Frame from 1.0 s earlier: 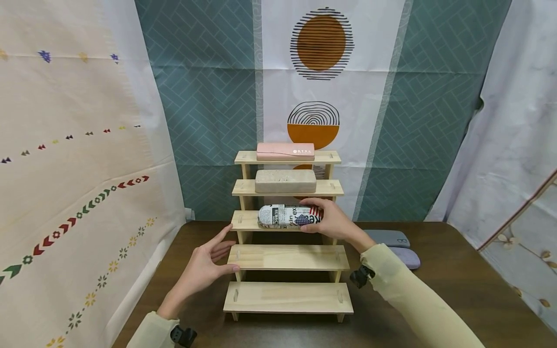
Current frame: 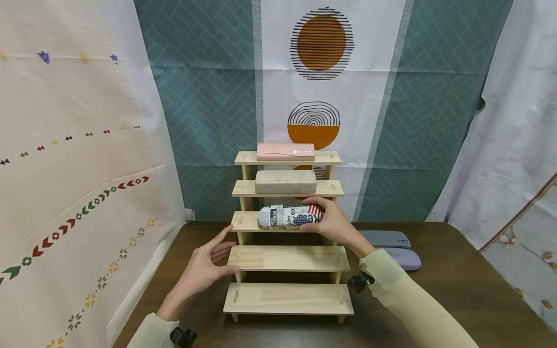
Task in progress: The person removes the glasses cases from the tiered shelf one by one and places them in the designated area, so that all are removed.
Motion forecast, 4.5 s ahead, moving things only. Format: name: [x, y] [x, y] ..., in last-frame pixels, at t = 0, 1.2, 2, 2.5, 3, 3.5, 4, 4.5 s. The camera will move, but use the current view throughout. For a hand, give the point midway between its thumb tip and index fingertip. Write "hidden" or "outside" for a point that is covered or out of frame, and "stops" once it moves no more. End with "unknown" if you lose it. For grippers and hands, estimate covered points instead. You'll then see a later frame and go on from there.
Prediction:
newspaper-print glasses case: [291, 217] [294, 220] [309, 229] [322, 238] [343, 245] [368, 253] [391, 259] [408, 268]
right hand: [297, 215] [303, 219] [318, 228] [333, 237] [355, 244] [379, 253] [402, 260] [420, 268]

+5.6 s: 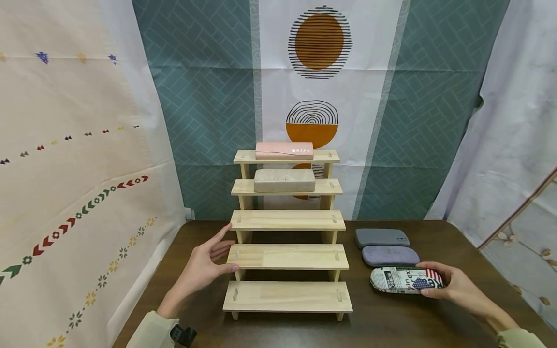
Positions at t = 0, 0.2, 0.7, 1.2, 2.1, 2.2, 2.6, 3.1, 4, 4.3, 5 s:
newspaper-print glasses case: [407, 280] [405, 280] [403, 278] [403, 279] [406, 281] [406, 281] [406, 281] [406, 280] [389, 280] stops
right hand: [417, 278] [416, 277] [413, 277] [413, 279] [412, 279] [411, 279] [412, 279] [413, 278] [414, 270] [395, 256] [339, 207]

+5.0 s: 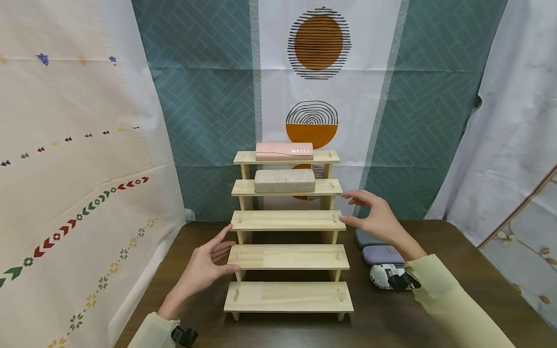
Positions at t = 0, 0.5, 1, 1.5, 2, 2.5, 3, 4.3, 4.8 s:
right hand: [340, 207] [321, 188] [305, 180] [296, 179] [297, 182] [295, 183] [295, 183] [296, 180] [299, 185]

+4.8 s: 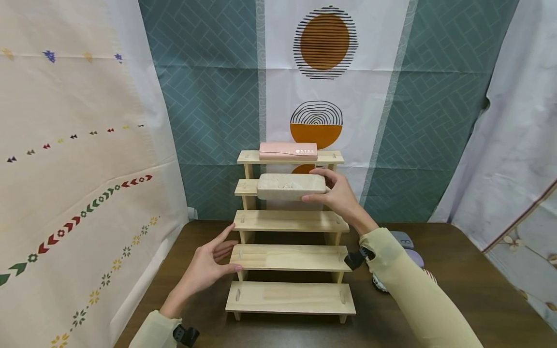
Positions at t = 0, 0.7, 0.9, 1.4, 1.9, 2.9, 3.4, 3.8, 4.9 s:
beige rectangular glasses case: [292, 187] [304, 199] [310, 203] [321, 216] [335, 229] [370, 257] [391, 271] [409, 282] [426, 311]
right hand: [303, 185] [318, 197] [323, 201] [334, 215] [348, 228] [384, 256] [406, 270] [424, 283] [438, 306]

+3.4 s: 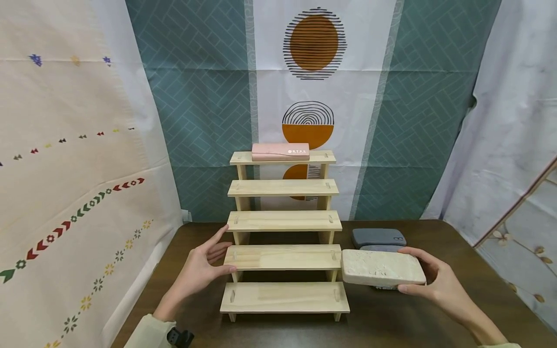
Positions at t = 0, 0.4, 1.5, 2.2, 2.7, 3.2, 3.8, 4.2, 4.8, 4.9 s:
beige rectangular glasses case: [383, 268] [400, 278] [418, 306] [415, 306] [413, 305] stops
right hand: [398, 267] [415, 279] [430, 301] [427, 302] [426, 305] [425, 304] [428, 302] stops

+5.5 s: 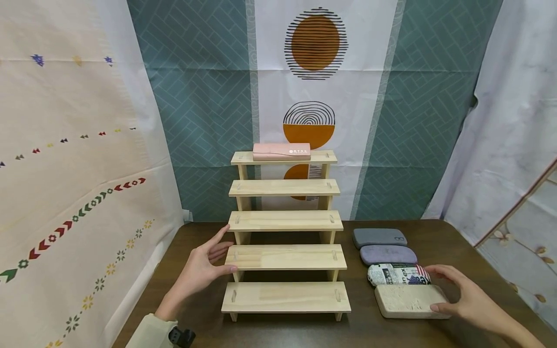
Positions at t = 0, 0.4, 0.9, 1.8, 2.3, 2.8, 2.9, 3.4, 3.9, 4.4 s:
right hand: [424, 288] [396, 257] [352, 220] [315, 170] [306, 156] [298, 151] stops

